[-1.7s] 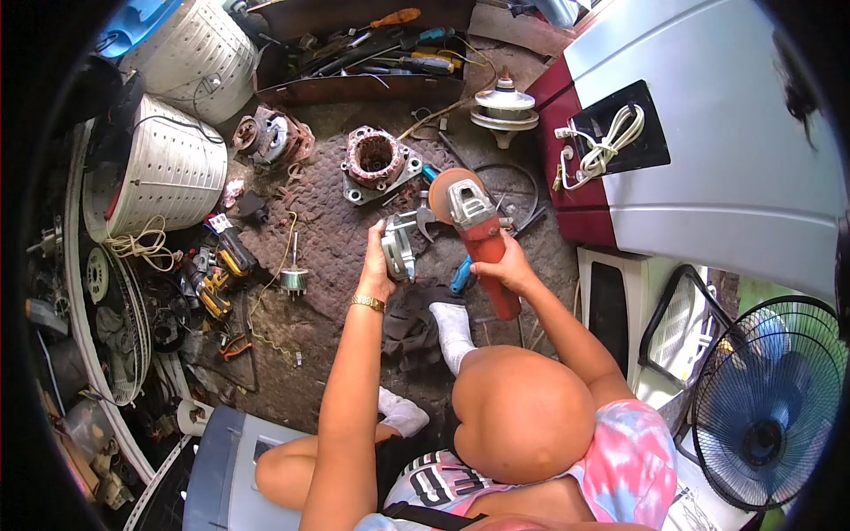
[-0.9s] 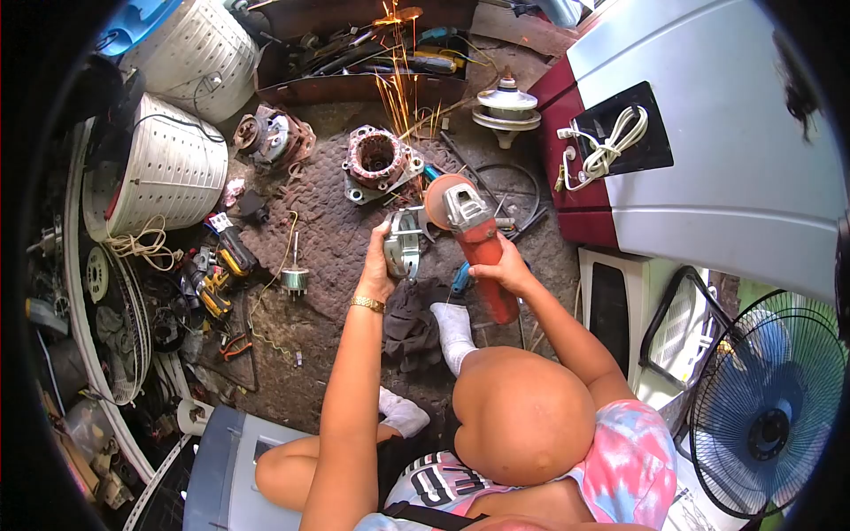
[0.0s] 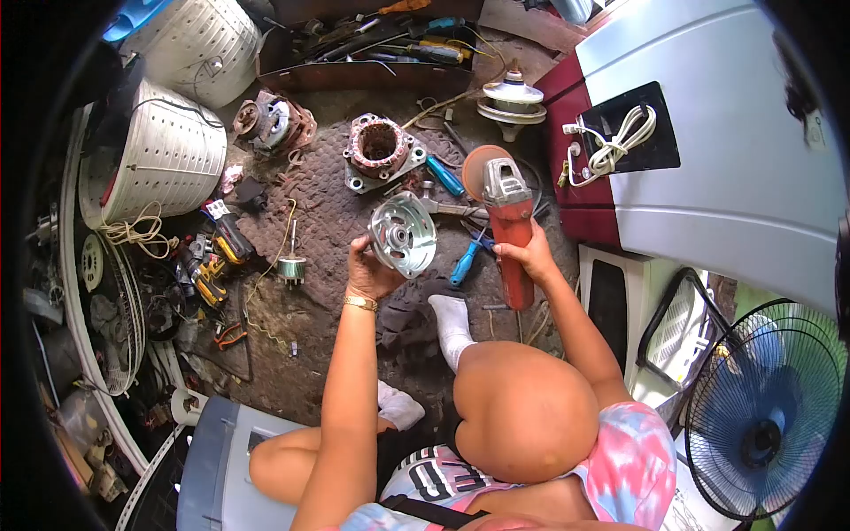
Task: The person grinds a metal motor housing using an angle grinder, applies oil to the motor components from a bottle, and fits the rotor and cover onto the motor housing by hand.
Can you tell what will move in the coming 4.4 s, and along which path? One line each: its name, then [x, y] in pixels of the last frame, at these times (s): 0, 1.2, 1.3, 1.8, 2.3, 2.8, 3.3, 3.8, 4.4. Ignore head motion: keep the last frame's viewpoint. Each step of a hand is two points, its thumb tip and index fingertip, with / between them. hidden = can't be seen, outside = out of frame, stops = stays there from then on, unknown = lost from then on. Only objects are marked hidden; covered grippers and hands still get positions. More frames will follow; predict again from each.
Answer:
red angle grinder: [509, 222] [501, 228] [496, 231] [488, 232] [498, 226] [489, 234] [478, 236] [494, 234] [476, 238]
silver metal motor cover: [402, 235] [415, 222] [417, 222] [421, 220] [417, 222] [412, 227] [420, 227] [414, 223] [407, 225]
left hand: [358, 234]/[401, 219] [398, 204]/[414, 202] [400, 203]/[416, 201] [412, 206]/[411, 189] [417, 220]/[402, 190] [394, 202]/[416, 207] [402, 198]/[418, 203] [429, 238]/[403, 194] [396, 200]/[396, 194]
right hand: [496, 249]/[506, 219] [489, 257]/[497, 220] [485, 260]/[493, 221] [478, 262]/[485, 223] [487, 253]/[496, 220] [479, 263]/[487, 226] [468, 264]/[481, 225] [482, 263]/[493, 226] [468, 270]/[476, 229]

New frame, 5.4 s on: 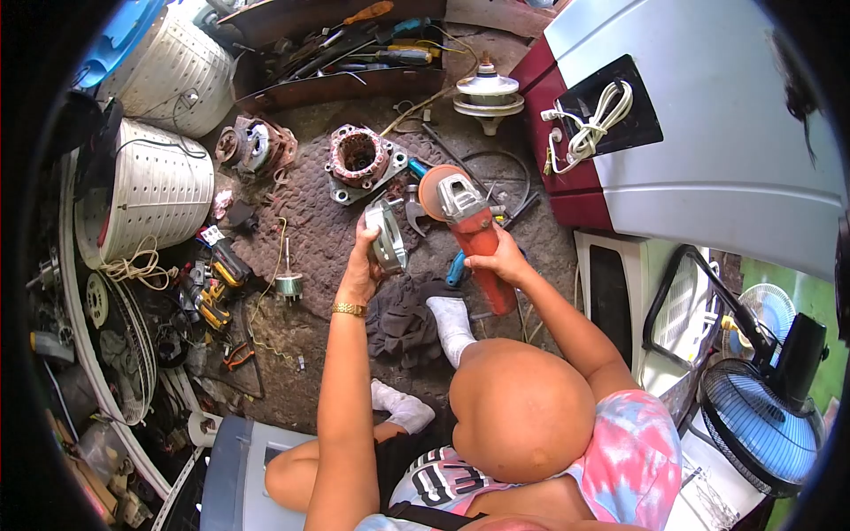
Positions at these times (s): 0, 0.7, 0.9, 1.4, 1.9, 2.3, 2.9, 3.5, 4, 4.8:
silver metal motor cover: [385, 235] [386, 233] [389, 233] [388, 234] [385, 234] [388, 233] [383, 240] [366, 250] [382, 234] [394, 232]
left hand: [373, 223]/[380, 213] [368, 209]/[396, 219] [366, 213]/[397, 219] [366, 215]/[394, 217] [358, 211]/[396, 224] [357, 209]/[399, 220] [350, 223]/[388, 222] [322, 252]/[361, 231] [338, 218]/[388, 223] [354, 213]/[403, 219]

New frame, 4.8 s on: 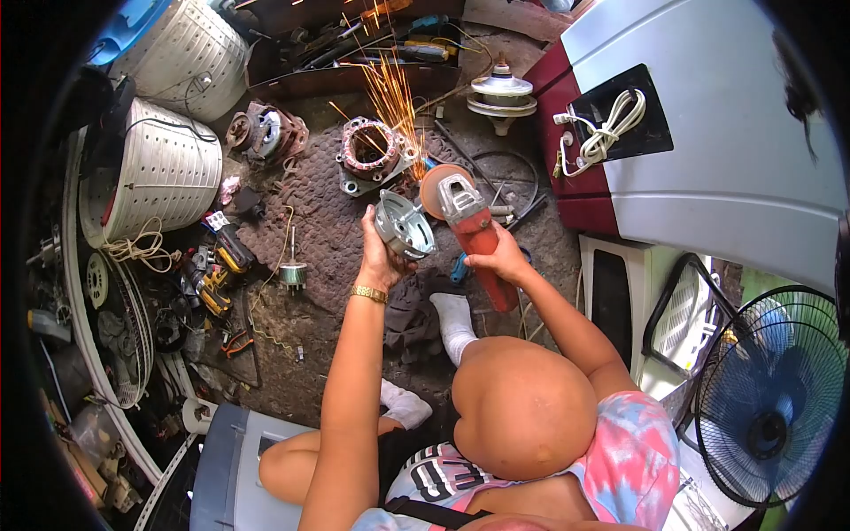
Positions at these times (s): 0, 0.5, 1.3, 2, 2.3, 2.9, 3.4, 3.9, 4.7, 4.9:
red angle grinder: [474, 232] [485, 226] [470, 232] [467, 233] [468, 232] [465, 232] [491, 199] [481, 188] [474, 184] [473, 186]
silver metal motor cover: [404, 226] [397, 225] [403, 224] [402, 225] [400, 225] [400, 226] [367, 264] stops
left hand: [364, 204]/[412, 213] [357, 205]/[403, 214] [374, 203]/[412, 210] [376, 204]/[411, 211] [372, 204]/[408, 212] [373, 206]/[407, 213] [341, 268]/[324, 265] [469, 281]/[458, 278] [463, 279]/[457, 273] [455, 281]/[447, 274]
right hand: [466, 261]/[475, 222] [474, 255]/[487, 216] [463, 261]/[474, 222] [459, 264]/[476, 222] [459, 261]/[473, 222] [456, 263]/[474, 220] [476, 224]/[486, 198] [463, 207]/[473, 187] [451, 197]/[468, 179] [453, 203]/[466, 184]

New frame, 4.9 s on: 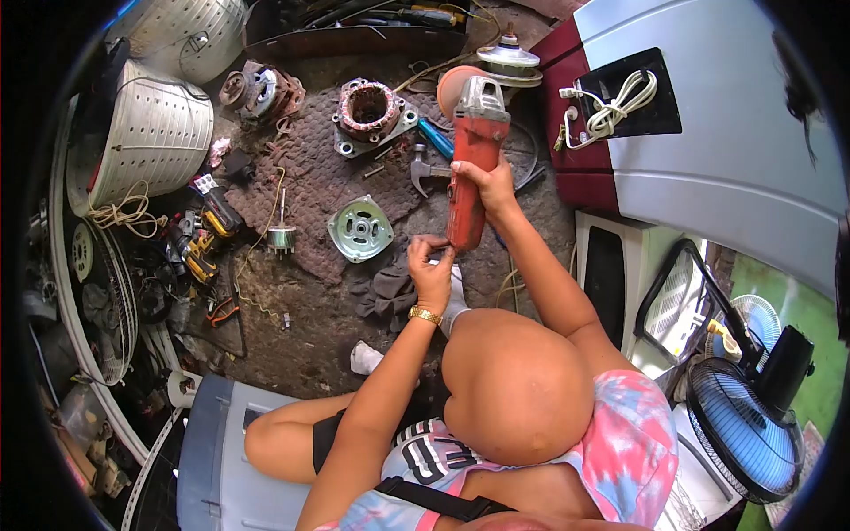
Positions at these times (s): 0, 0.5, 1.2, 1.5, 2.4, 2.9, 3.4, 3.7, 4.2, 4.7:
red angle grinder: [475, 150] [477, 156] [366, 215] [305, 282] [283, 364] [294, 416] [297, 426] [279, 392] [344, 324] [460, 235]
left hand: [451, 247]/[443, 240] [456, 257]/[440, 223] [369, 238]/[357, 222] [348, 262]/[332, 238] [317, 340]/[302, 315] [324, 369]/[311, 343] [333, 376]/[311, 346] [316, 356]/[303, 331] [368, 306]/[374, 260] [442, 289]/[438, 263]
right hand: [455, 165]/[468, 148] [454, 172]/[469, 149] [586, 361]/[570, 366] [580, 410]/[572, 413] [570, 380]/[565, 377] [565, 375]/[568, 374] [562, 374]/[566, 372] [565, 385]/[565, 384] [488, 239]/[446, 215] [450, 238]/[445, 201]

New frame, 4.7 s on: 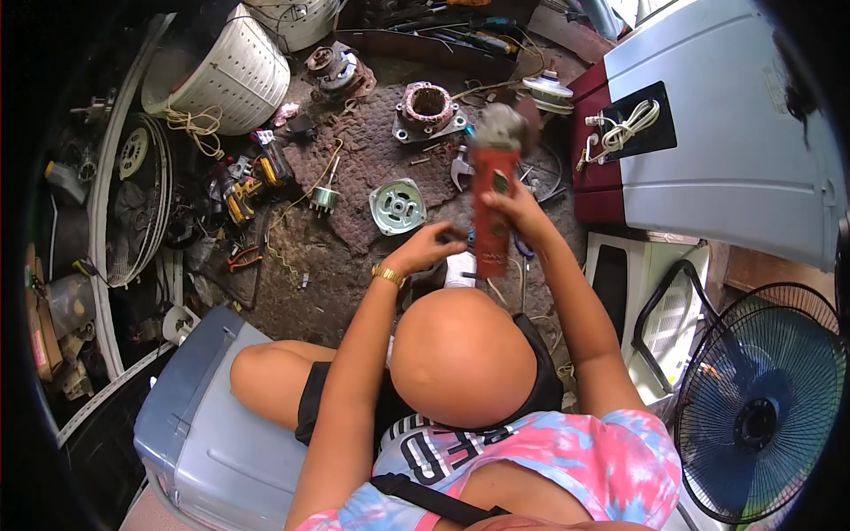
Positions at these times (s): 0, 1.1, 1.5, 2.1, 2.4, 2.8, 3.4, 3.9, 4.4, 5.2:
red angle grinder: [495, 179] [569, 268] [559, 234] stops
silver metal motor cover: [397, 206] [391, 216] [398, 221] [377, 214] [380, 215] [383, 219] [375, 221] stops
claw hammer: [461, 169] [461, 169] [461, 169] [471, 171] [460, 140] [462, 161] [483, 178] [518, 178] stops
left hand: [466, 251]/[464, 235] [378, 241]/[369, 212] [376, 237]/[383, 214] [333, 214]/[373, 193] [337, 214]/[368, 192] [336, 218]/[370, 197] [329, 219]/[369, 200] [397, 231]/[367, 199] [417, 166]/[414, 157] [400, 172]/[396, 161]
right hand: [483, 198]/[482, 178] [551, 277]/[582, 270] [517, 249]/[524, 229] [483, 179]/[478, 167] [455, 161]/[452, 159] [445, 182]/[448, 176] [483, 184]/[486, 170] [459, 160]/[462, 158] [434, 159]/[437, 145] [440, 168]/[446, 163]

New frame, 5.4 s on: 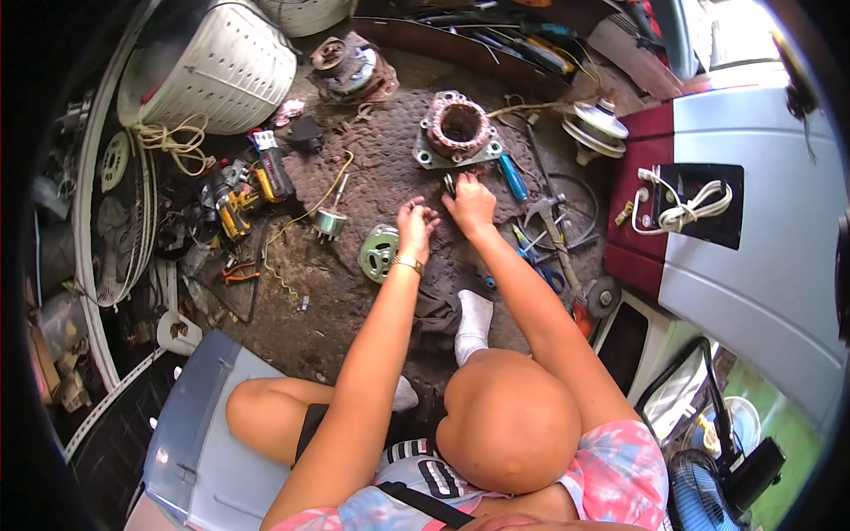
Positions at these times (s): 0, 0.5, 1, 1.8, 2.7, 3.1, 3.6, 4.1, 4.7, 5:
silver metal motor cover: [380, 254] [380, 254] [380, 254] [380, 254] [380, 254] [388, 256] [437, 260] [422, 265] stops
motor rotor with shaft: [329, 222] [329, 222] [329, 222] [329, 222] [329, 222] [329, 222] [332, 222] [339, 238] [345, 266] [382, 294]
dark gray rag: [436, 311] [436, 311] [436, 311] [436, 311] [436, 311] [436, 311] [436, 311] [436, 311] [409, 323] [426, 322]
bunch of metal bolts: [428, 210] [343, 196] hidden hidden hidden hidden hidden hidden hidden hidden
left hand: [420, 205]/[421, 197] [315, 182]/[333, 176] [80, 164]/[86, 146] [434, 318]/[397, 301] [410, 281]/[375, 237] [346, 258]/[392, 235] [356, 230]/[319, 222] [320, 239]/[335, 227] [320, 276]/[332, 264] [366, 288]/[368, 287]
right hand: [445, 196]/[461, 182] [453, 212]/[458, 199] [520, 230]/[519, 223] [510, 346]/[516, 335] [514, 306]/[519, 302] [481, 277]/[478, 278] [445, 235]/[442, 235] [442, 228]/[449, 229] [432, 325]/[427, 318] [445, 282]/[445, 278]

